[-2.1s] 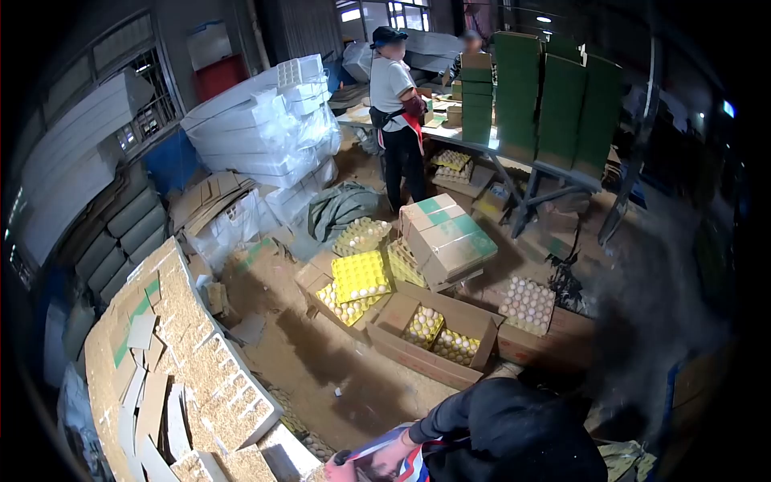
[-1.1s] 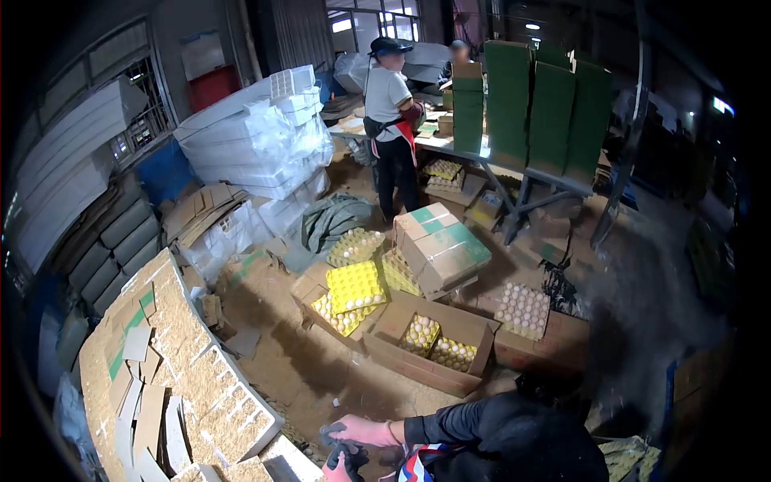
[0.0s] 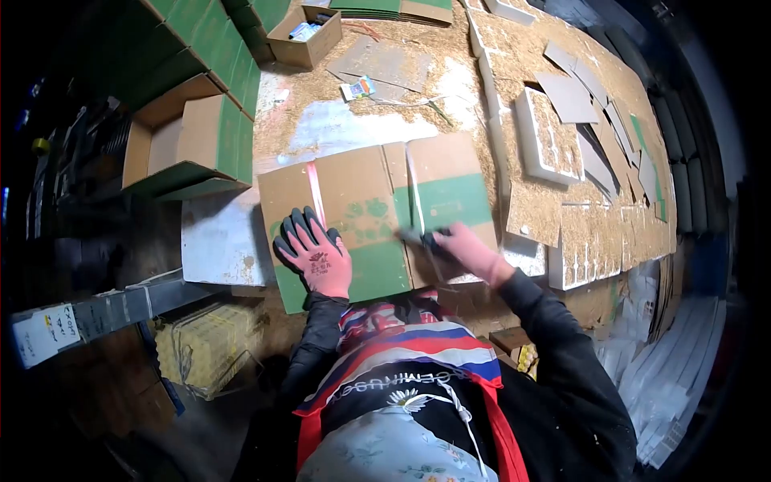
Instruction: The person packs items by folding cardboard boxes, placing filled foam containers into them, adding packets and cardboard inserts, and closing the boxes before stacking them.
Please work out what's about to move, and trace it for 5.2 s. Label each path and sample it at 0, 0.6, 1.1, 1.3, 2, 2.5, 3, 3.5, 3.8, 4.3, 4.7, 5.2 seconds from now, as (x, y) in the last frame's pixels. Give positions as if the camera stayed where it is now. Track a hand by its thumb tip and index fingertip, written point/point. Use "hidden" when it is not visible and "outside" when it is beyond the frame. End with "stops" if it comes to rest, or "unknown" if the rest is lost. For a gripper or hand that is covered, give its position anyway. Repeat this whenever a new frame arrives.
green and brown cardboard box: (376, 217) (376, 217) (376, 217) (376, 217) (371, 214) (432, 235) (522, 202) (540, 217) (451, 202) (401, 205) (394, 210) (402, 177)
white foam tray filled with husks: (548, 135) (548, 135) (548, 135) (548, 135) (548, 135) (548, 135) (548, 135) (548, 135) (548, 135) (545, 140) (545, 120) (414, 95)
left hand: (337, 238)/(309, 218) (280, 272)/(270, 266) (344, 316)/(330, 299) (361, 340)/(348, 329) (274, 237)/(252, 230) (295, 193)/(323, 166) (494, 197)/(550, 168) (543, 103)/(533, 42) (342, 192)/(350, 161) (328, 156)/(318, 129) (318, 163)/(300, 140) (384, 123)/(392, 100)
right hand: (432, 238)/(431, 244) (312, 278)/(310, 286) (299, 316)/(292, 303) (356, 342)/(352, 340) (379, 202)/(390, 158) (492, 221)/(506, 183) (487, 246)/(485, 219) (531, 260)/(585, 238) (584, 229)/(577, 200) (568, 162)/(576, 184) (576, 137)/(583, 144) (564, 133)/(532, 119)

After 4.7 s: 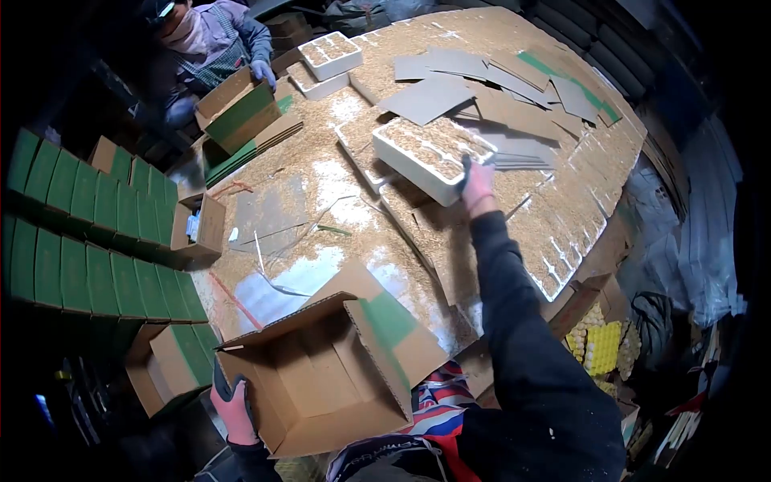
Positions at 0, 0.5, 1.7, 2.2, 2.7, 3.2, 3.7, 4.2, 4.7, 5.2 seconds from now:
green and brown cardboard box: (325, 368) (310, 346) (310, 346) (310, 346) (310, 346) (310, 346) (310, 346) (310, 346) (294, 343) (141, 371)
white foam tray filled with husks: (431, 154) (264, 288) (313, 347) (313, 347) (313, 347) (313, 347) hidden hidden hidden hidden
flat cardboard insert: (426, 99) (426, 99) (386, 170) (134, 339) (116, 413) (171, 342) (321, 339) stops
small colorful packet: hidden hidden hidden hidden hidden hidden hidden (177, 284) (138, 395) (138, 395)
handful of rice husks: hidden hidden hidden hidden (289, 208) (295, 353) hidden hidden hidden hidden
left hand: (239, 383)/(221, 368) (258, 331)/(253, 305) (327, 189)/(328, 149) (145, 384)/(132, 381) (142, 458)/(121, 456) (173, 452)/(133, 430) (179, 345)/(179, 331) (182, 332)/(178, 326) (274, 371)/(235, 348) (172, 411)/(162, 412)
right hand: (460, 160)/(477, 156) (314, 349)/(309, 316) (428, 184)/(419, 167) (360, 263)/(360, 228) (279, 233)/(279, 212) (309, 326)/(298, 314) (321, 273)/(285, 241) (369, 265)/(358, 235) (335, 321)/(339, 289) (148, 356)/(153, 347)

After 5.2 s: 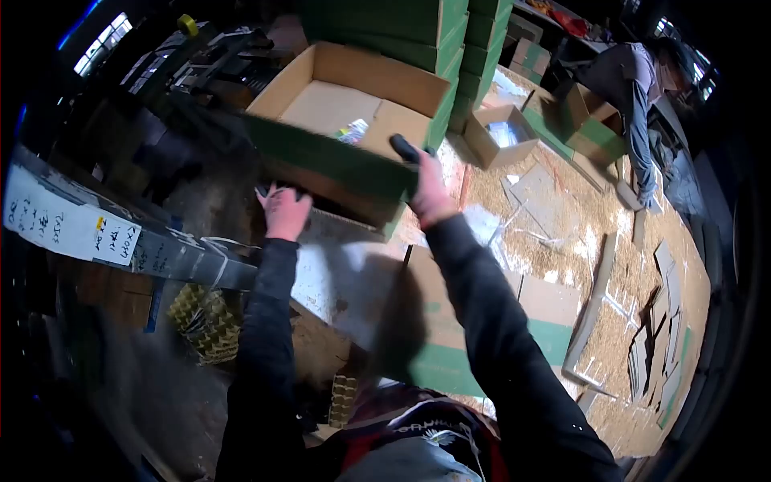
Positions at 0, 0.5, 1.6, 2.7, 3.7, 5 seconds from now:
green and brown cardboard box: (476, 323) (488, 323) (621, 245) (578, 349) (562, 317) (558, 332)
white foam tray filled with husks: hidden (610, 348) (610, 348) (610, 348) (610, 348) (581, 313)
left hand: (307, 192)/(289, 175) (389, 303)/(378, 290) (496, 204)/(497, 184) (567, 329)/(588, 330) (519, 263)/(509, 229) (544, 252)/(548, 232)
right hand: (400, 146)/(403, 145) (492, 314)/(513, 286) (642, 329)/(642, 313) (594, 393)/(587, 373) (577, 375)/(584, 351) (639, 357)/(638, 341)

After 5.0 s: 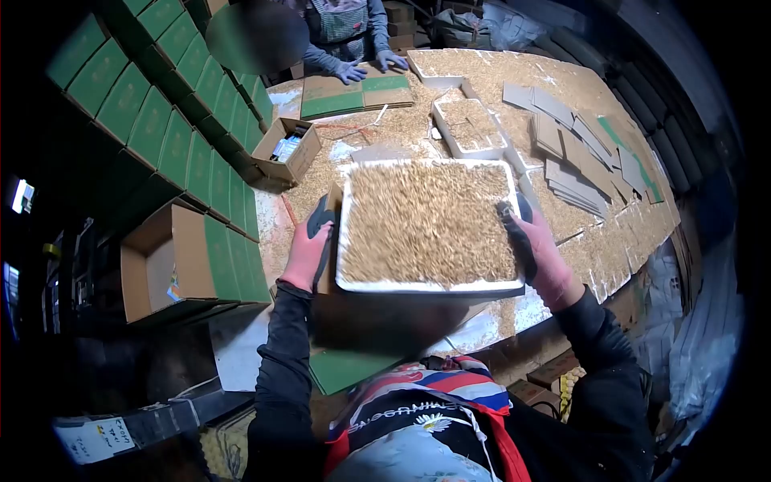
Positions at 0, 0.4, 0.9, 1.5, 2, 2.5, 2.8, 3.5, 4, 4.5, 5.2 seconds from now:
green and brown cardboard box: (385, 316) (385, 316) (385, 316) (385, 316) (385, 316) (385, 316) (422, 249) (140, 264) (156, 254) stops
green and brown cardboard box: hidden hidden hidden hidden hidden hidden hidden (357, 306) (406, 275) (559, 201) (568, 220)
white foam tray filled with husks: (428, 227) (422, 258) (422, 258) (422, 258) (422, 258) (422, 258) hidden hidden hidden hidden hidden
flat cardboard insert: (383, 153) (383, 153) (391, 161) (478, 155) (499, 108) (415, 252) (421, 248) hidden hidden hidden hidden
small colorful packet: hidden hidden hidden hidden (429, 144) (339, 168) hidden hidden hidden hidden hidden
small open carton of packets: (286, 151) (286, 151) (293, 142) (382, 157) stops
left hand: (329, 224)/(326, 205) (349, 246)/(335, 216) (311, 150)/(309, 146) (385, 169)/(372, 162) (413, 143)/(413, 131) (325, 180)/(329, 166) (384, 261)/(365, 240) (155, 324)/(148, 322) (309, 307)/(315, 298) (378, 249)/(358, 230) (502, 183)/(482, 177)
right hand: (503, 215)/(494, 201) (493, 170)/(493, 149) (412, 170)/(413, 166) (509, 167)/(510, 168) (540, 129)/(540, 123) (463, 287)/(461, 276) (484, 256)/(484, 232) (168, 249)/(185, 228) (411, 287)/(410, 252) (581, 217)/(587, 177) (599, 249)/(595, 237)

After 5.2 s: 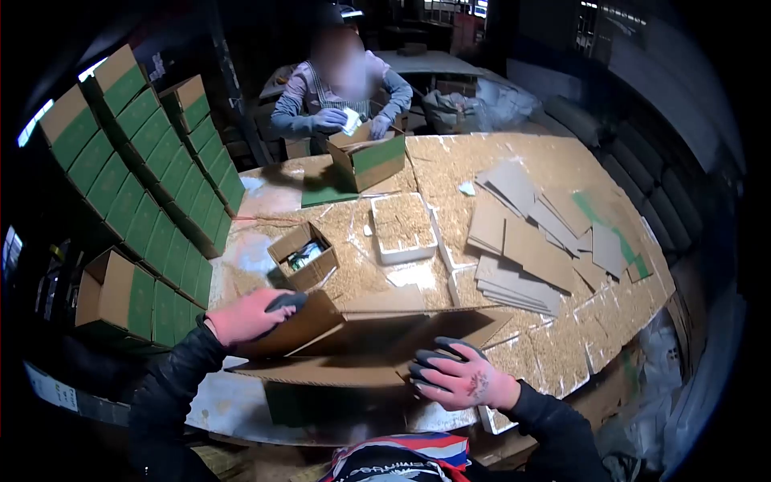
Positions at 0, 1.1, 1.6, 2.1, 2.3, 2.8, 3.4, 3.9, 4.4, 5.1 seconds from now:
green and brown cardboard box: (361, 349) (353, 320) (415, 349) (361, 344) (340, 340) (387, 337) stops
white foam tray filled with husks: (512, 380) (512, 380) (512, 380) (497, 340) (488, 318) (386, 319) (390, 341) stops
small colorful packet: hidden hidden hidden hidden hidden hidden hidden hidden (290, 238) (399, 329)
left hand: (286, 306)/(286, 297) (299, 372)/(283, 328) (357, 304)/(350, 294) unknown
right hand: (438, 381)/(424, 369) (418, 316)/(425, 291) (523, 378)/(547, 379) unknown

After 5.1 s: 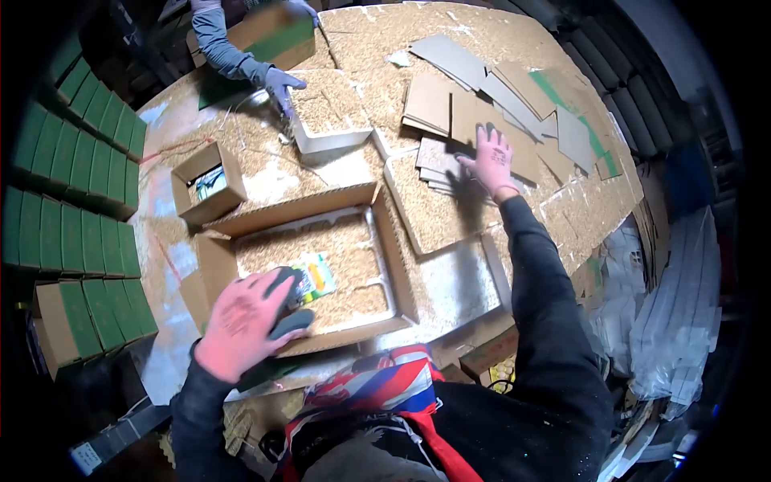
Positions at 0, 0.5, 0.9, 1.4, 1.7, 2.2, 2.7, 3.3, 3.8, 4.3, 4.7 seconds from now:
green and brown cardboard box: (307, 271) (247, 301) (263, 331) (252, 294) (43, 341) stops
green and brown cardboard box: hidden hidden hidden (185, 366) (185, 366) (185, 366) (219, 367) (178, 461) (188, 380) (200, 373) (212, 335)
flat cardboard insert: (492, 135) (288, 246) (255, 336) hidden hidden hidden hidden hidden hidden hidden hidden
left hand: (280, 321)/(278, 274) (207, 282)/(196, 265) (180, 297)/(186, 273) (245, 324)/(214, 291) unknown
right hand: (460, 155)/(474, 130) (334, 320)/(298, 297) (284, 337)/(267, 303) (341, 284)/(348, 240) (98, 326)/(82, 305) (47, 336)/(44, 298) (265, 293)/(254, 255) (268, 334)/(235, 312) (244, 313)/(209, 267) (258, 289)/(234, 229) (273, 311)/(251, 266)

